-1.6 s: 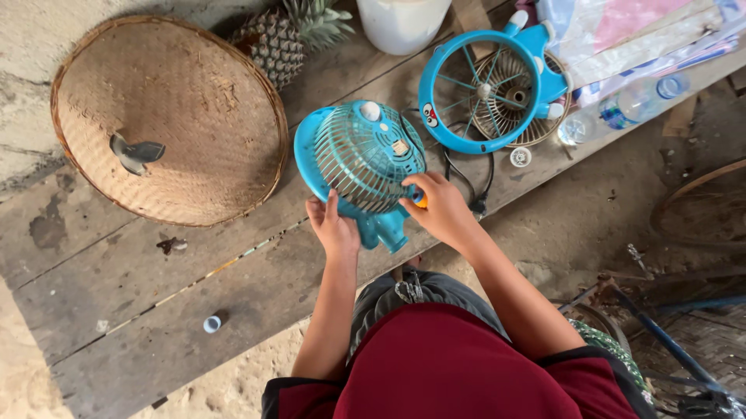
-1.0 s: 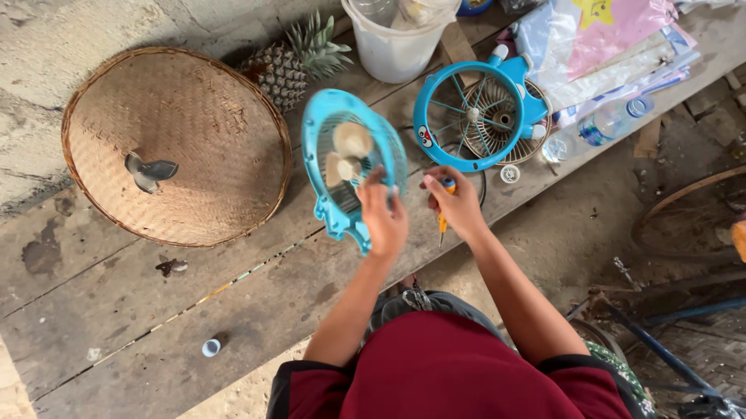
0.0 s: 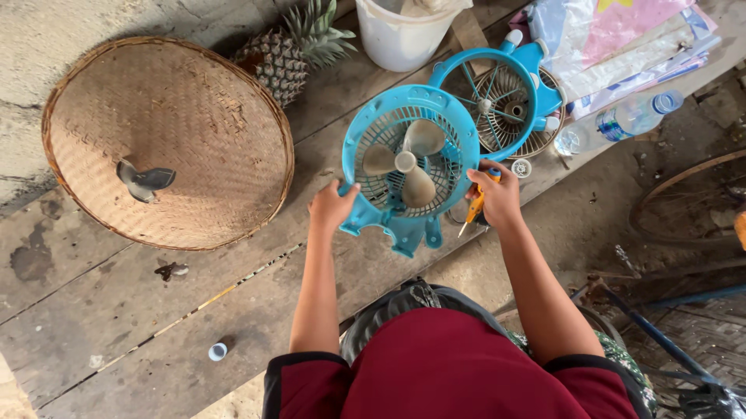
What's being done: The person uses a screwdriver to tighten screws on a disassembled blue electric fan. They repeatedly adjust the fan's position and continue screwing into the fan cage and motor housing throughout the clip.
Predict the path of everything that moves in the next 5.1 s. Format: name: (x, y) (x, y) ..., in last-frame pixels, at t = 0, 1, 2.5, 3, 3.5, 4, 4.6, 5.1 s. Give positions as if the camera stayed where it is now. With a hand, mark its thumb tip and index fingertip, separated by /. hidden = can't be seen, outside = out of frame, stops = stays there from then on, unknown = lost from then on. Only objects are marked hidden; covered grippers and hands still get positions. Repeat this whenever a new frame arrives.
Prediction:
blue fan housing with blades: (409, 161) (391, 103) (471, 81) (458, 58) (523, 47) (557, 49) (557, 54) (550, 47)
orange-handled screwdriver: (476, 206) (586, 207) (592, 177) (510, 278) (470, 227) (503, 223) stops
left hand: (358, 188)/(339, 184) (338, 177)/(341, 184) (400, 181)/(399, 171) (401, 176)/(401, 150) (429, 178)/(431, 135) (448, 176)/(448, 156) (452, 185)/(451, 130) (447, 181)/(448, 147)
right hand: (470, 171)/(471, 165) (551, 164)/(569, 161) (577, 145)/(579, 142) (490, 268)/(501, 268) (426, 274)/(438, 272) (455, 268)/(482, 267) (458, 261)/(486, 262) (454, 267)/(485, 266)

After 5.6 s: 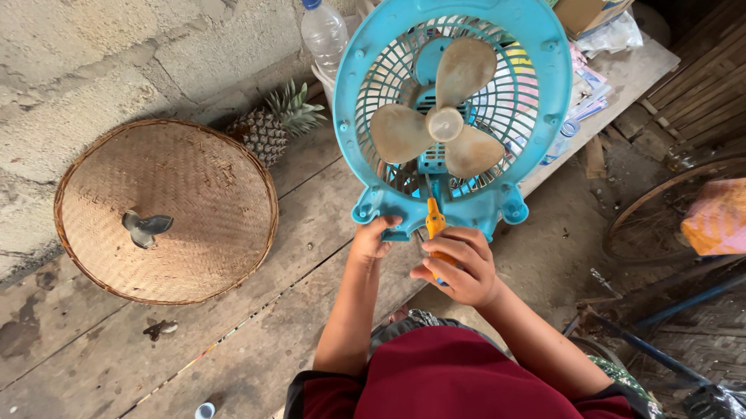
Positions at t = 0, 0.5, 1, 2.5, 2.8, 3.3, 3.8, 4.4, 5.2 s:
blue fan housing with blades: (449, 113) (461, 116) (472, 121) (420, 124) (403, 134) (382, 152) (367, 179) (367, 202) (366, 209)
orange-handled screwdriver: (435, 223) (440, 221) (450, 208) (429, 187) (412, 188) (388, 197) (376, 221) (373, 231) (370, 236)
left hand: (397, 219)/(393, 196) (402, 222)/(399, 194) (408, 224)/(405, 205) (391, 225)/(372, 183) (382, 227)/(361, 187) (367, 240)/(349, 209) (358, 253)/(337, 219) (358, 267)/(345, 241) (341, 269)/(328, 259)
right hand: (407, 270)/(427, 259) (409, 266)/(431, 257) (423, 247)/(445, 232) (425, 205)/(456, 190) (426, 202)/(418, 190) (393, 211)/(396, 189) (385, 232)/(384, 212) (378, 235)/(379, 224) (371, 234)/(378, 223)

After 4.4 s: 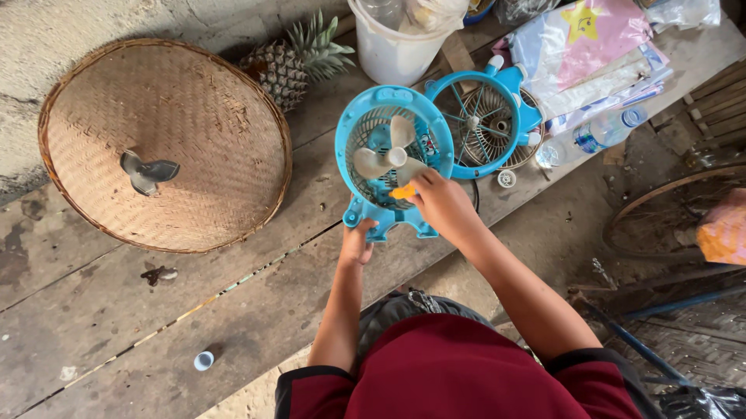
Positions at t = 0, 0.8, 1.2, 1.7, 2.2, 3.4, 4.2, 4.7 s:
orange-handled screwdriver: (403, 192) (398, 196) (387, 199) (392, 192) hidden hidden hidden (372, 198)
left hand: (375, 223)/(363, 193) (356, 222)/(342, 208) (377, 221)/(362, 174) (396, 202)/(386, 173) (393, 200)/(396, 170) (389, 209)/(390, 187) (385, 209)/(385, 188) (383, 209)/(382, 188)
right hand: (408, 197)/(411, 185) (399, 194)/(408, 182) (396, 203)/(388, 198) (396, 204)/(399, 185) (392, 199)/(383, 193) (388, 201)/(380, 196) (385, 204)/(380, 202) (381, 205)/(373, 192)

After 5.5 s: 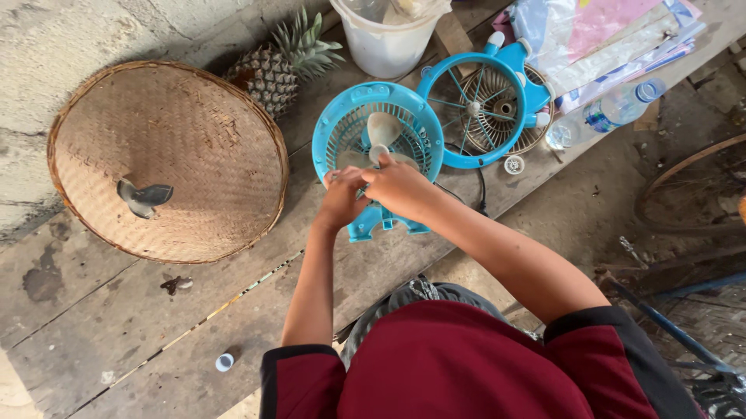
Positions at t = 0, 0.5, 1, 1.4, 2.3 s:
right hand: (377, 198)/(378, 199) (375, 195)/(376, 184) (372, 199)/(369, 182) (372, 197)/(368, 192) (371, 199)/(373, 181)

